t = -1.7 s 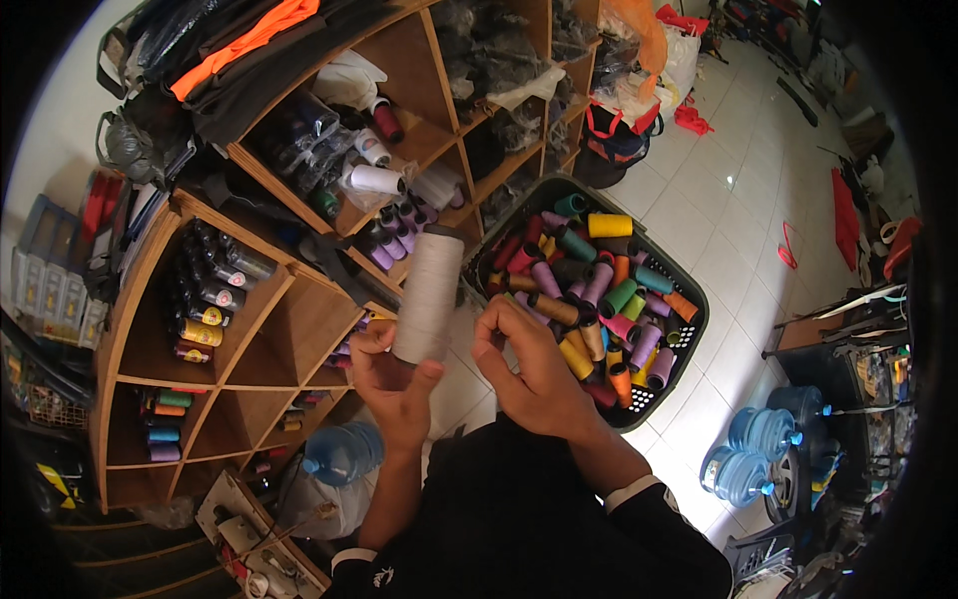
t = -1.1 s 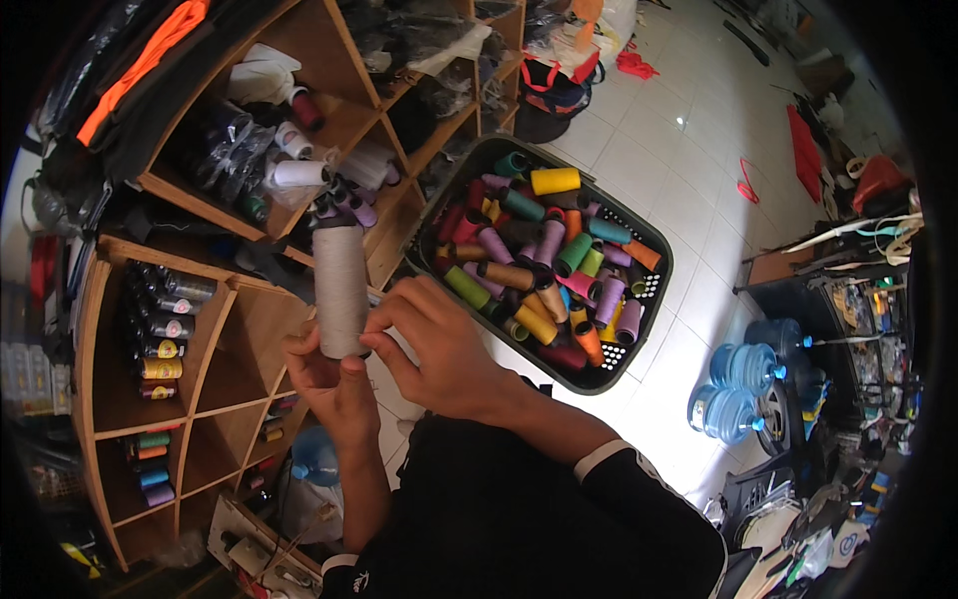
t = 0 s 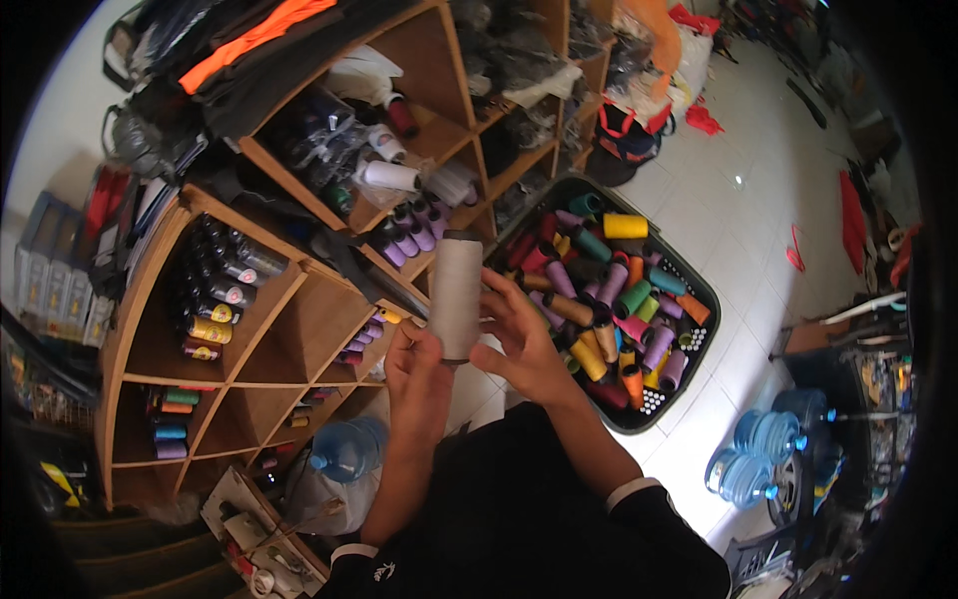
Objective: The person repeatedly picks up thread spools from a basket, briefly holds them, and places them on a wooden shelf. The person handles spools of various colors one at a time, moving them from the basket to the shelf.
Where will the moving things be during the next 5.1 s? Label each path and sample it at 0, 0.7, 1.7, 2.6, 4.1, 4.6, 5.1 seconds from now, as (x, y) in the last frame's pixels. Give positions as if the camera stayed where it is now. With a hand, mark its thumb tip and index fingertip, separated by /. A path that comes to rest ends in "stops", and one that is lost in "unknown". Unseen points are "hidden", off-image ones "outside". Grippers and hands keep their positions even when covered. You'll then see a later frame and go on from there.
light grey thread spool: (457, 297) (389, 366) (200, 427) (184, 386) stops
left hand: (423, 335)/(434, 332) (415, 395)/(391, 366) (224, 425)/(210, 421) (208, 389)/(202, 389) (219, 412)/(217, 419) (376, 509)/(373, 512) (368, 429)/(369, 429)
right hand: (468, 348)/(469, 282) (424, 395)/(412, 356) (232, 445)/(218, 411) (208, 421)/(206, 381) (231, 416)/(235, 390) (475, 452)/(481, 451) (544, 414)/(547, 414)

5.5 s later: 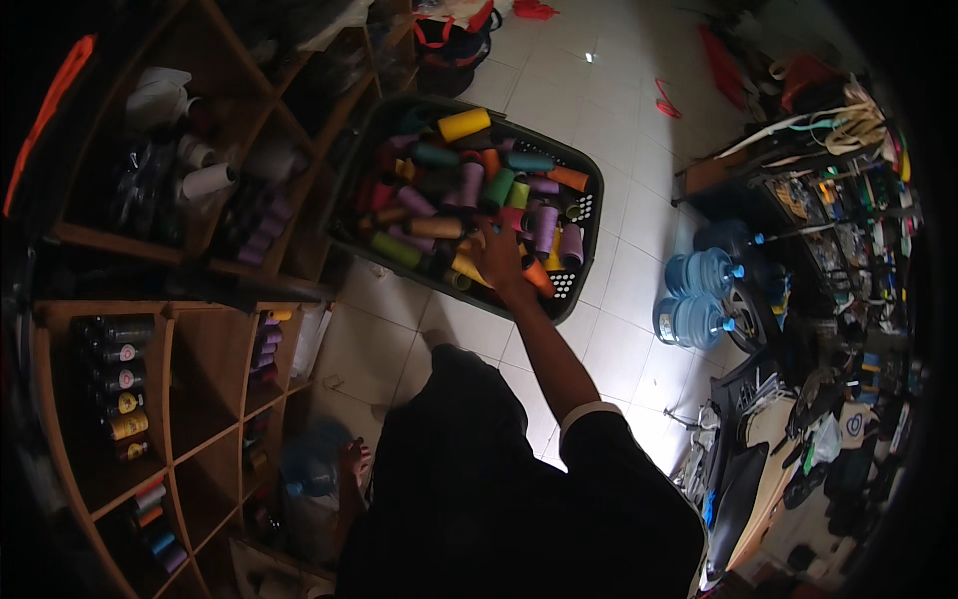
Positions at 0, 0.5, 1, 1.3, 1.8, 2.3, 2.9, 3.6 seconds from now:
slim tan thread spool: (479, 244) (479, 212) (392, 195) stops
brown thread spool: (436, 228) (436, 228) (429, 226) (425, 214) (352, 264) (333, 282) (291, 291) (286, 288)
left hand: (362, 439)/(363, 445) (383, 447)/(381, 448) (385, 449)/(386, 453) (387, 455)/(385, 460) (329, 284)/(327, 248) (310, 294)/(301, 267) (278, 306)/(271, 291) (289, 305)/(268, 316)
right hand: (477, 241)/(483, 218) (500, 211)/(507, 216) (446, 249)/(438, 222) (430, 237)/(436, 211) (378, 303)/(378, 254) (396, 265)/(397, 256) (340, 311)/(329, 281) (334, 303)/(326, 289)

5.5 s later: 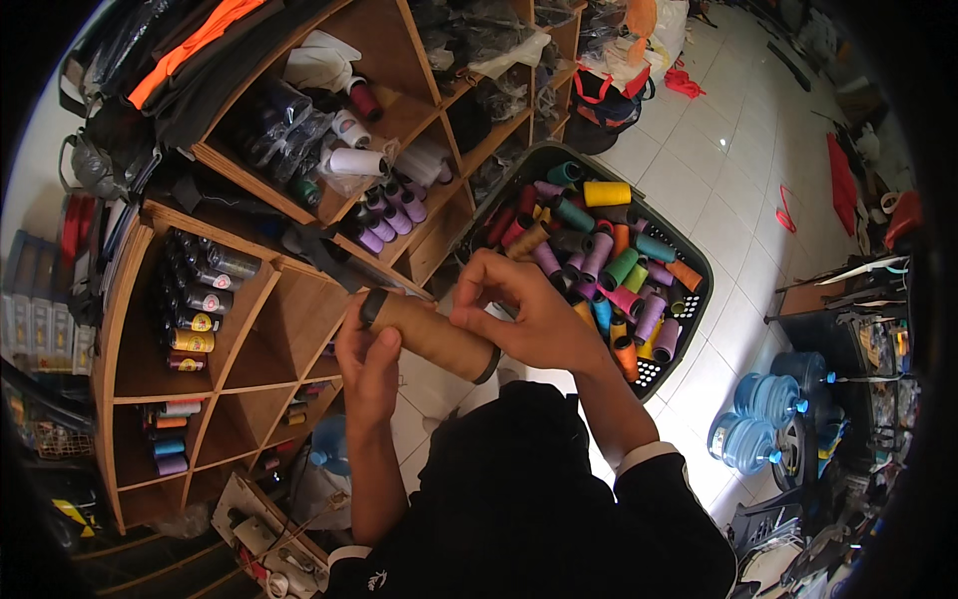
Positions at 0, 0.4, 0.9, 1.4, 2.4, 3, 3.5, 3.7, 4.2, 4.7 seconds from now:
brown thread spool: (431, 335) (423, 324) (432, 327) (465, 331) (542, 269) stops
lilac thread spool: (650, 316) (650, 316) (650, 316) (650, 316) (650, 316) (643, 317) (678, 279) (633, 257) (394, 304) (368, 336)
left hand: (390, 325)/(392, 289) (381, 315)/(387, 261) (397, 310)/(411, 271) (437, 339)/(435, 309) (414, 411)/(416, 416) (401, 439)/(406, 440) (412, 413)/(415, 415) (434, 345)/(434, 342) (400, 321)/(398, 282) (381, 336)/(387, 304)
right hand: (457, 315)/(466, 306) (473, 312)/(469, 291) (449, 346)/(446, 302) (461, 347)/(461, 312) (545, 278)/(566, 267) (641, 295)/(651, 293) (692, 294)/(685, 290) (651, 283)/(649, 264) (450, 345)/(457, 302) (441, 346)/(448, 339)

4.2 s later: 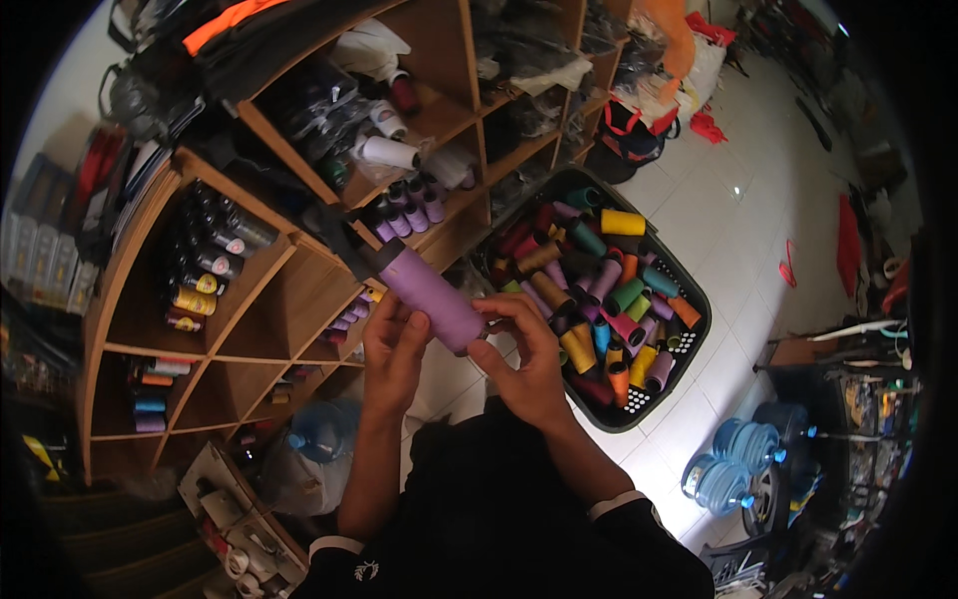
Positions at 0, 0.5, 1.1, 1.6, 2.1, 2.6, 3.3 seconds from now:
lilac thread spool: (430, 297) (399, 325) (420, 326) (421, 329) (424, 319) (421, 312) (324, 330)
left hand: (421, 316)/(421, 280) (402, 328)/(410, 298) (413, 341)/(424, 299) (452, 352)/(413, 308) (428, 347)/(399, 307) (408, 338)/(398, 301) (348, 357)/(348, 312)
right hand: (466, 347)/(479, 307) (458, 346)/(466, 341) (461, 353)/(474, 328) (450, 322)/(461, 291) (540, 268)/(545, 278) (611, 280)/(614, 269) (379, 361)/(380, 324)

